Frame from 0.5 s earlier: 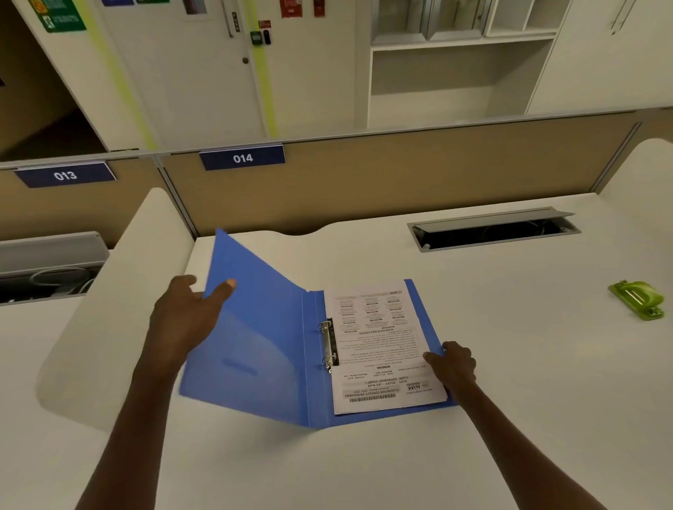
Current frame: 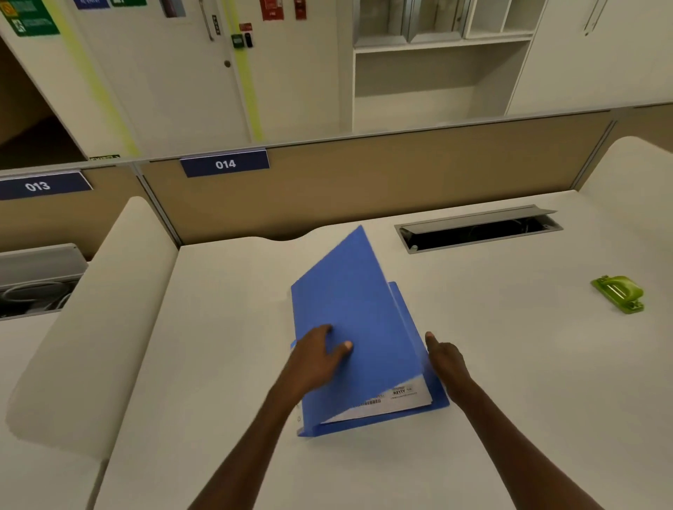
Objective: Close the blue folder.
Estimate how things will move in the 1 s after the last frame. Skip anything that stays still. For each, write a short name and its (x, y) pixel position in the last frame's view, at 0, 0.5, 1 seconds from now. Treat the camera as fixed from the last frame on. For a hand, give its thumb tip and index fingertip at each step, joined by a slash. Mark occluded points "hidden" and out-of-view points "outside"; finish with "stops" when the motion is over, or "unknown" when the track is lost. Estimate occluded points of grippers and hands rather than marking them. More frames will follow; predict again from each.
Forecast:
left hand: (349, 340)/(330, 324) (341, 371)/(326, 341) (336, 373)/(320, 343)
right hand: (429, 334)/(427, 362) (405, 367)/(411, 359) (394, 383)/(406, 358)

